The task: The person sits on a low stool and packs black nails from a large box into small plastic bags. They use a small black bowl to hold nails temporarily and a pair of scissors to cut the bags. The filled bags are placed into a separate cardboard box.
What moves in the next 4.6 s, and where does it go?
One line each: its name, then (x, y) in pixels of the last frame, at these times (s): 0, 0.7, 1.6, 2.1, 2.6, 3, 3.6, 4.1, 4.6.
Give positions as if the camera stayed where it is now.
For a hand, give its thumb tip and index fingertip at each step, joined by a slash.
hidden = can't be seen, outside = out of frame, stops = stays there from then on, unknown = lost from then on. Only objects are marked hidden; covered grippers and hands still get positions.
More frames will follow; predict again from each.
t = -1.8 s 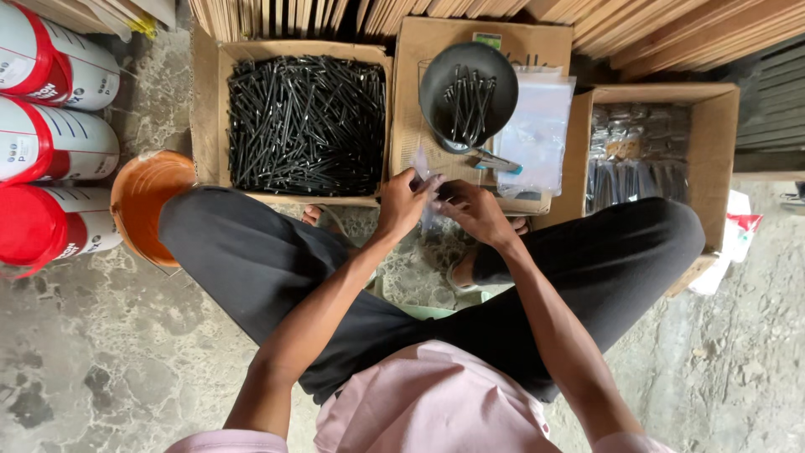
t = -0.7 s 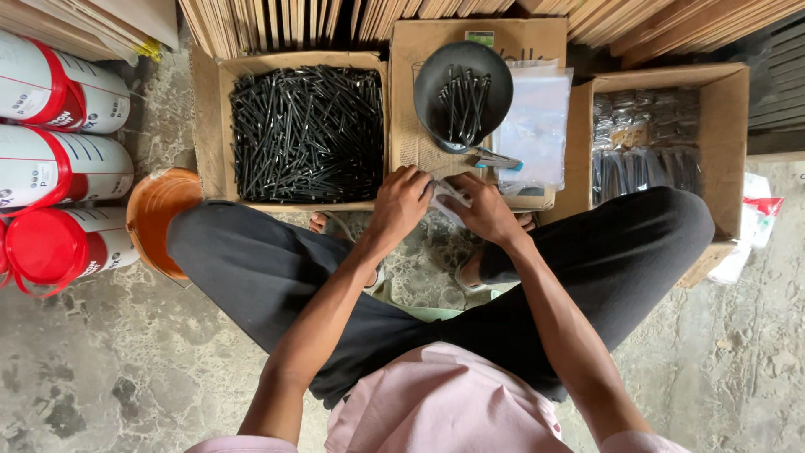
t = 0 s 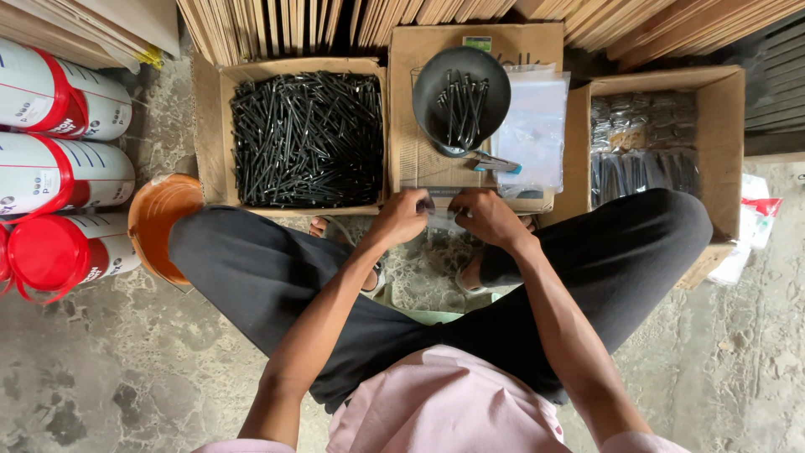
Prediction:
small clear plastic bag: (441, 211) (446, 215) (449, 190) (448, 190) (447, 183) (450, 180) (446, 174) (452, 181) (458, 182)
left hand: (424, 217)/(429, 216) (422, 207)/(424, 199) (426, 171)/(430, 182) (434, 181)/(432, 184) (434, 187)/(427, 188) (430, 190)/(426, 170) (428, 191)/(423, 195) (428, 192)/(423, 197) (443, 194)/(432, 187)
right hand: (459, 212)/(450, 206) (468, 200)/(463, 195) (474, 182)/(466, 182) (474, 180)/(469, 179) (438, 198)/(447, 177) (467, 179)/(482, 167) (473, 189)/(480, 189) (476, 199)/(480, 202) (481, 203)/(481, 204)

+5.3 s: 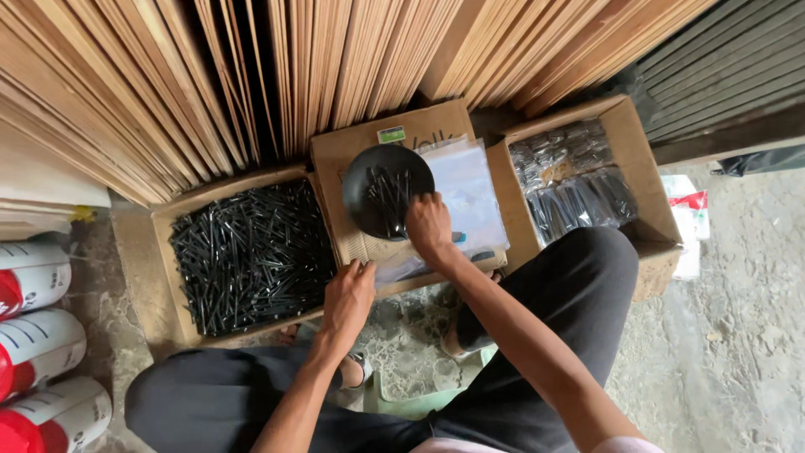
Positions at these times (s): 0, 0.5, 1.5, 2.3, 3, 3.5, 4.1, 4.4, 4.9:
small clear plastic bag: (399, 269) (401, 265) (425, 267) (470, 247) (449, 239) (448, 240) (435, 248) (447, 241) (447, 242)
black nail: hidden (417, 248) hidden (473, 244) (463, 233) (460, 233) hidden hidden hidden
left hand: (369, 281)/(372, 271) (374, 268)/(373, 268) (404, 273)/(402, 274) (455, 249)/(457, 231) (420, 251)/(426, 248) (431, 247)/(420, 248) (416, 256)/(421, 255) stops
right hand: (414, 211)/(415, 207) (448, 241)/(444, 240) (441, 264)/(444, 250) (488, 239)/(484, 231) (472, 233)/(470, 228) (468, 231)/(467, 220) (415, 202)/(414, 208) (408, 204)/(408, 208) (475, 208)/(473, 201)

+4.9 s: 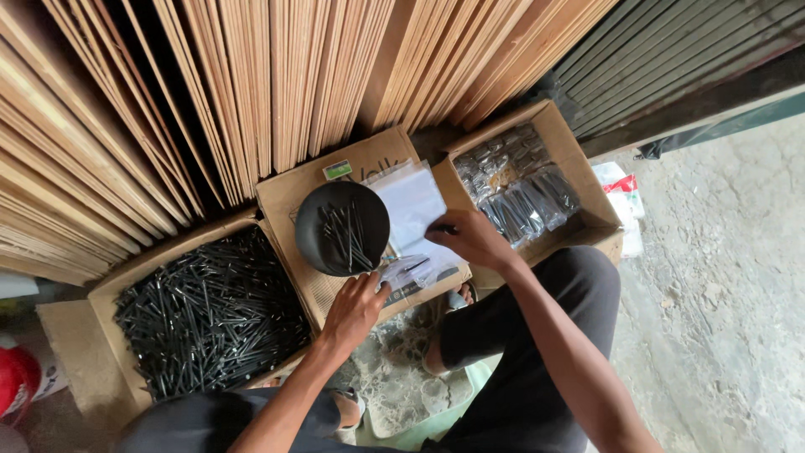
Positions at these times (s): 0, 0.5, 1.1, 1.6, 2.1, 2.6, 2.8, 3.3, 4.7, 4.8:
black nail: (421, 239) (427, 260) hidden hidden hidden hidden hidden hidden hidden hidden
black nail: hidden hidden hidden hidden (400, 238) (426, 250) (414, 264) hidden hidden hidden
left hand: (381, 291)/(385, 288) (384, 290)/(386, 286) (384, 290)/(388, 288) (377, 291)/(384, 291) (377, 292)/(382, 288) (379, 291)/(385, 288) (382, 290)/(387, 290) (381, 291)/(385, 293) (389, 293)/(395, 287) (396, 291)/(402, 286)
right hand: (427, 235)/(424, 228) (439, 258)/(436, 251) (388, 248)/(388, 243) (347, 249)/(358, 246) (405, 233)/(402, 229) (446, 239)/(441, 234) (432, 250)/(429, 248) (421, 245)/(419, 240) (469, 245)/(460, 238) (473, 239)/(467, 233)

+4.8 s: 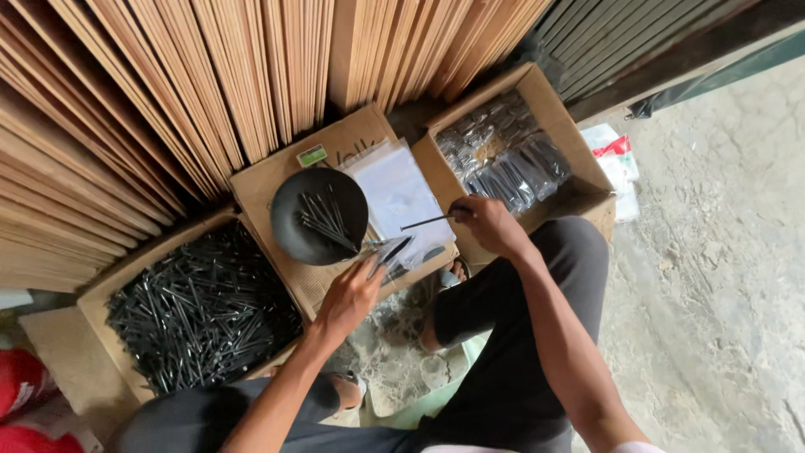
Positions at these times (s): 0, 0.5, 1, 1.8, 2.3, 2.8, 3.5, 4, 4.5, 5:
small clear plastic bag: (400, 253) (420, 239) (418, 244) (408, 247) (426, 241) (427, 254) (427, 256) (419, 256) (374, 276) (354, 293)
black nail: (426, 221) (450, 214) (420, 234) (419, 236) hidden hidden hidden hidden hidden hidden
black nail: hidden hidden hidden hidden hidden (398, 205) (454, 249) (445, 255) (385, 272) hidden
left hand: (379, 275)/(385, 270) (398, 257)/(406, 250) (394, 262)/(401, 257) (394, 260)/(399, 257) (394, 272)/(400, 265) (399, 276)/(407, 265) (395, 269)/(401, 261) (392, 270)/(400, 263) (351, 308)/(359, 296) (339, 315)/(344, 305)
right hand: (454, 217)/(448, 210) (472, 209)/(468, 203) (435, 224)/(435, 218) (430, 221)/(434, 214) (339, 238)/(343, 235) (423, 216)/(419, 208) (475, 251)/(469, 244) (463, 259)/(460, 249) (398, 268)/(398, 262) (370, 290)/(366, 279)

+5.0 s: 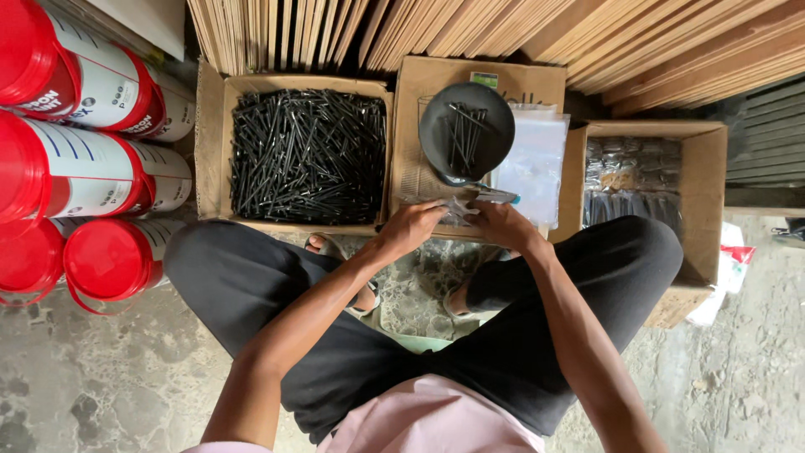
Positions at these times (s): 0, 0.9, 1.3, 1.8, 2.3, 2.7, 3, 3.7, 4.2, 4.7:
small clear plastic bag: (458, 210) (463, 209) (440, 219) (465, 198) (475, 198) (469, 208) (469, 206) (458, 204) (456, 209) (439, 205)
black nail: hidden hidden hidden (494, 191) (495, 198) (473, 207) hidden hidden hidden hidden
left hand: (438, 218)/(448, 213) (433, 209)/(437, 207) (434, 216)/(438, 215) (444, 211)/(457, 199) (444, 213)/(458, 202) (445, 220)/(458, 210) (443, 220)/(459, 214) (439, 207)/(452, 197) (439, 215)/(461, 200) (399, 200)/(408, 181)
right hand: (470, 218)/(470, 208) (485, 194)/(488, 199) (466, 159)/(474, 159) (517, 199)/(516, 192) (519, 200)/(514, 194) (485, 205)/(483, 201) (478, 212)/(487, 188) (474, 201)/(471, 194) (469, 211)/(467, 195) (469, 206)/(464, 201)

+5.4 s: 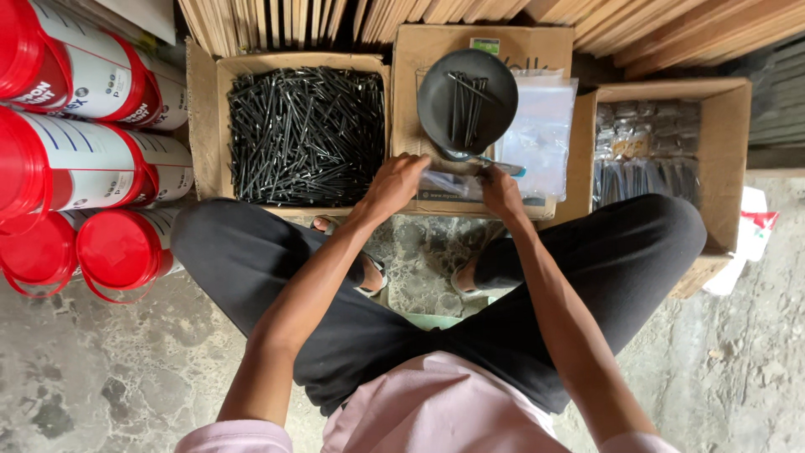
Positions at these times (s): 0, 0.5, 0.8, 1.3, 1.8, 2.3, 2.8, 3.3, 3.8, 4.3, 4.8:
small clear plastic bag: (449, 185) (449, 186) (448, 184) (450, 186) (449, 187) (458, 181) (464, 186) (460, 179) (466, 180) (461, 170) (434, 162)
left hand: (416, 179)/(433, 163) (410, 181)/(426, 168) (409, 177)/(429, 157) (408, 184)/(428, 162) (408, 183)/(428, 164) (430, 179)/(436, 175) (458, 190)/(465, 182) (447, 178)/(453, 178) (453, 188)/(456, 167) (436, 172)/(437, 156) (438, 164)/(435, 157)
right hand: (482, 178)/(479, 171) (477, 167)/(482, 182) (463, 180)/(488, 178) (468, 166)/(478, 164) (457, 188)/(470, 168) (477, 172)/(476, 161) (473, 179)/(467, 158) (467, 185)/(462, 174) (477, 173)/(470, 164) (483, 159)/(470, 153) (472, 127)/(478, 129)

